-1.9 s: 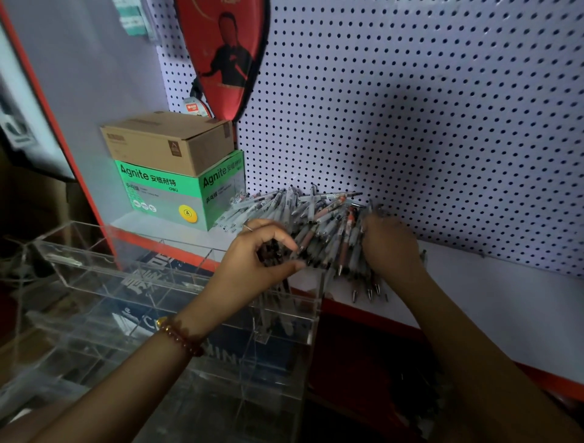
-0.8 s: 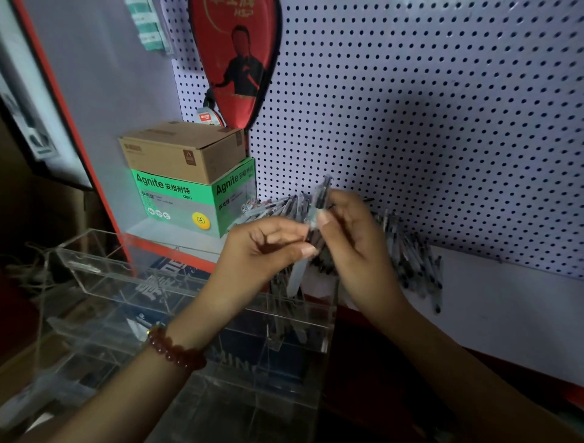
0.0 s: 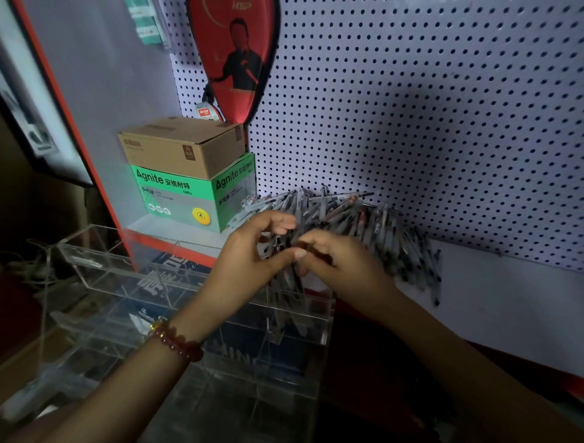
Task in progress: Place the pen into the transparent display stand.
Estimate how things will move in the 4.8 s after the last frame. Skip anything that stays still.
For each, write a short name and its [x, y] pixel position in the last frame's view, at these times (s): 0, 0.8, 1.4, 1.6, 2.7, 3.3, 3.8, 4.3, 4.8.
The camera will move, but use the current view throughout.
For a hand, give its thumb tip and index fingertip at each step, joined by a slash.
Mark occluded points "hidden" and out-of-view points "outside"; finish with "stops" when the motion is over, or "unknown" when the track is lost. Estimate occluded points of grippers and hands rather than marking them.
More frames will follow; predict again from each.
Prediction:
bunch of black-topped pens: [285, 279] [287, 276] [286, 294] [286, 294] [286, 294] [286, 294] [290, 282] [290, 287] [294, 288]
clear pen with gray grip: hidden [381, 231] [280, 228] [276, 231] [291, 234] [350, 227] [306, 265] hidden hidden
clear pen with gray grip: hidden hidden hidden hidden [304, 232] [355, 233] [314, 267] hidden hidden
left hand: [302, 251]/[297, 221] [293, 246]/[305, 243] [280, 212]/[299, 214] [279, 215]/[292, 207] [311, 231]/[299, 243] [305, 240]/[305, 202] [301, 257]/[305, 225] [296, 282]/[313, 258] [293, 265]/[310, 255]
right hand: [295, 250]/[291, 256] [386, 233]/[388, 234] [310, 235]/[317, 240] [369, 230]/[395, 245] [303, 256]/[313, 270] [367, 181]/[362, 198] [294, 242]/[303, 249] [316, 260]/[319, 254] [333, 252]/[330, 251]

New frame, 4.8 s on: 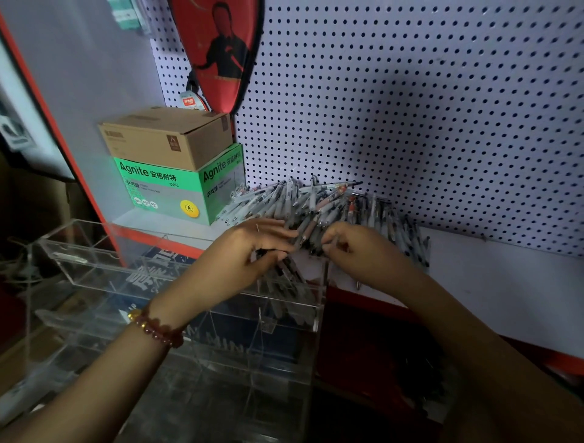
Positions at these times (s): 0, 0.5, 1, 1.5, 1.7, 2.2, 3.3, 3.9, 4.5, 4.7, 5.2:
clear pen with gray grip: hidden hidden hidden [269, 206] [273, 205] [300, 210] [304, 216] hidden hidden hidden hidden
white pen with orange top: hidden hidden hidden hidden hidden hidden [321, 215] [309, 225] [330, 225] [302, 258] [298, 262]
left hand: [283, 254]/[300, 244] [296, 255]/[300, 248] [284, 220]/[298, 219] [282, 210]/[276, 208] [286, 214]/[283, 209] [313, 220]/[312, 214] [325, 244]/[322, 230] [321, 264]/[293, 247] [295, 264]/[284, 223] [293, 275]/[287, 226] [301, 261]/[288, 234]
right hand: [323, 240]/[320, 240] [369, 235]/[387, 233] [383, 198]/[390, 208] [295, 221]/[293, 223] [369, 216]/[369, 220] [390, 239]/[391, 230] [304, 206]/[307, 189] [298, 209]/[299, 205] [316, 215]/[321, 229] [288, 258]/[300, 246] [289, 246]/[304, 257]

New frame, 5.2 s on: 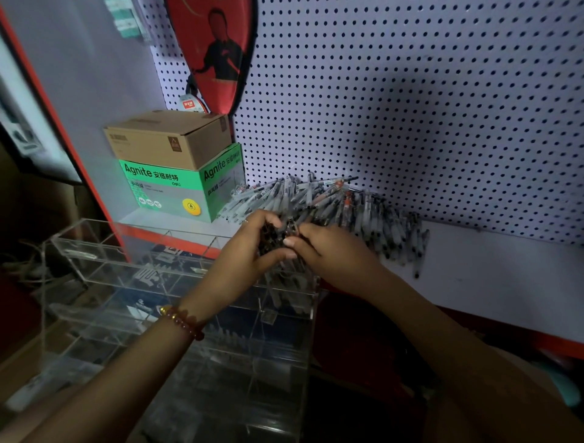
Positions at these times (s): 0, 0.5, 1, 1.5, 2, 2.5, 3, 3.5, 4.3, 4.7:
white pen with orange top: [294, 252] [291, 256] [288, 259] [286, 260] [287, 257] [285, 261] [284, 256] [282, 255] [284, 262] [284, 262]
pink pen with coral top: [346, 214] [346, 214] [346, 214] [346, 214] [346, 214] [346, 214] [346, 214] [346, 214] [357, 213] [289, 193]
left hand: [296, 251]/[283, 226] [296, 263]/[282, 214] [278, 258]/[274, 225] [288, 258]/[284, 214] [284, 252]/[288, 211] [288, 269]/[280, 205] [296, 260]/[301, 217] [299, 257]/[300, 232] [294, 214]/[302, 208] [296, 203]/[311, 185]
right hand: [284, 237]/[300, 248] [287, 247]/[286, 244] [278, 261]/[295, 258] [279, 254]/[297, 256] [281, 249]/[297, 255] [280, 262]/[287, 223] [283, 255]/[282, 238] [344, 240]/[334, 228] [360, 206]/[364, 208] [304, 228]/[300, 222]

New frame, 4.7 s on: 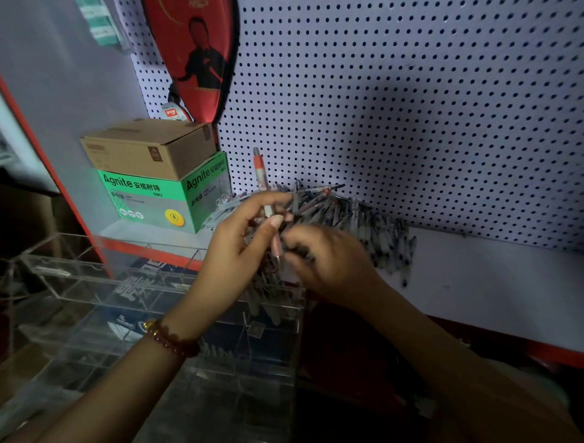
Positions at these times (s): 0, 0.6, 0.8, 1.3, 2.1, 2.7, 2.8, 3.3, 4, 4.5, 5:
bunch of black-topped pens: [266, 290] [266, 290] [266, 290] [266, 290] [266, 290] [266, 276] [265, 275] [267, 275] [267, 282] stops
pink pen with coral top: [268, 206] [241, 203] [239, 201] [239, 203] [321, 202] [278, 247] [278, 249] [279, 264] stops
gray pen with black clip: hidden hidden [341, 178] [258, 218] [326, 219] [290, 245] [289, 246] hidden hidden hidden hidden
left hand: [278, 215]/[292, 196] [253, 210]/[265, 191] [252, 206]/[262, 191] [268, 215]/[260, 195] [283, 227]/[258, 208] [272, 250]/[277, 241] [271, 248]/[274, 229] [279, 262]/[258, 222] [274, 239]/[264, 220] [270, 228]/[262, 207] [249, 202]/[255, 194]
right hand: [287, 240]/[282, 235] [326, 232]/[315, 230] [333, 194]/[322, 184] [274, 262]/[243, 244] [337, 177]/[326, 187] [270, 241]/[276, 243] [269, 242]/[272, 236] [276, 260]/[272, 247] [329, 219]/[313, 211] [352, 233]/[359, 230] [358, 192]/[361, 204]

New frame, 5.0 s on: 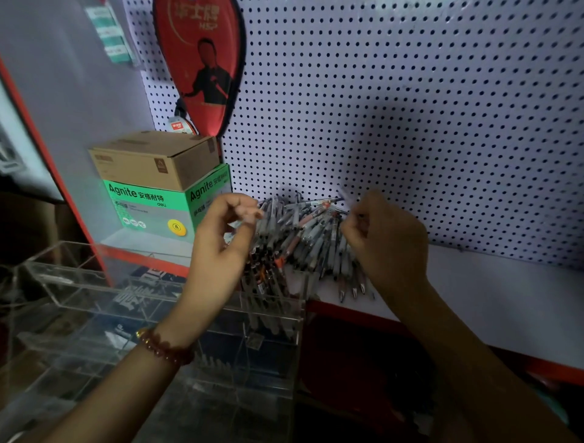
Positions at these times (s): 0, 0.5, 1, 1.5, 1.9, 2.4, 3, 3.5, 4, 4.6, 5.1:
clear pen with gray grip: [350, 206] [267, 221] [280, 228] [270, 223] [256, 215] [279, 220] [281, 224] [295, 225] [293, 235] hidden hidden
slim white pen: hidden hidden hidden [368, 192] [261, 213] [286, 224] [296, 228] [306, 232] [299, 247] [278, 276] [276, 275]
left hand: [253, 214]/[259, 207] [275, 228]/[283, 215] [283, 238]/[297, 217] [274, 230]/[287, 214] [270, 222]/[273, 203] [293, 238]/[301, 226] [296, 258]/[287, 248] [313, 272]/[281, 236] [282, 285]/[277, 244] [271, 282]/[270, 239] [273, 282]/[272, 236]
right hand: [358, 207]/[360, 218] [314, 232]/[309, 236] [348, 244]/[349, 240] [369, 203]/[356, 205] [278, 265]/[269, 266] [272, 218]/[272, 191] [274, 214]/[294, 229] [295, 196]/[289, 220] [283, 236]/[290, 244] [263, 247]/[277, 264] [277, 288]/[288, 278]

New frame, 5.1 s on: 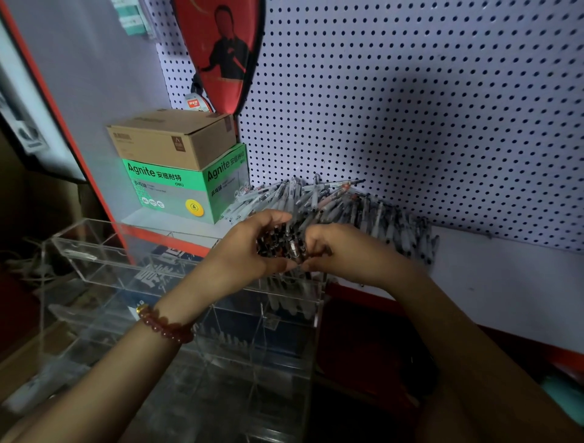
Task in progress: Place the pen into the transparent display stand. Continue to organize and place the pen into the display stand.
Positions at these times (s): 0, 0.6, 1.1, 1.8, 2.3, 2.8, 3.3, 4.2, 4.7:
transparent acrylic display stand: [182, 333] [182, 333] [170, 356] [206, 373] [222, 386] [229, 343] stops
bunch of black-topped pens: [282, 265] [283, 270] [284, 272] [324, 283] [348, 288] stops
gray pen with red label: hidden hidden hidden hidden hidden hidden [396, 174] [246, 192] [255, 179]
left hand: [292, 264]/[292, 217] [261, 214]/[269, 197] [230, 289]/[217, 280] [271, 298]/[249, 282] [296, 307]/[268, 285] [338, 218]/[332, 228] [344, 180]/[353, 187] [255, 183]/[272, 188] [262, 169]/[283, 164]
right hand: [296, 270]/[307, 260] [291, 273]/[315, 233] [293, 304]/[311, 248] [352, 311]/[348, 249] [382, 324]/[371, 256] [389, 254]/[401, 235] [401, 192]/[414, 199] [306, 203]/[317, 207] [285, 179]/[292, 173]

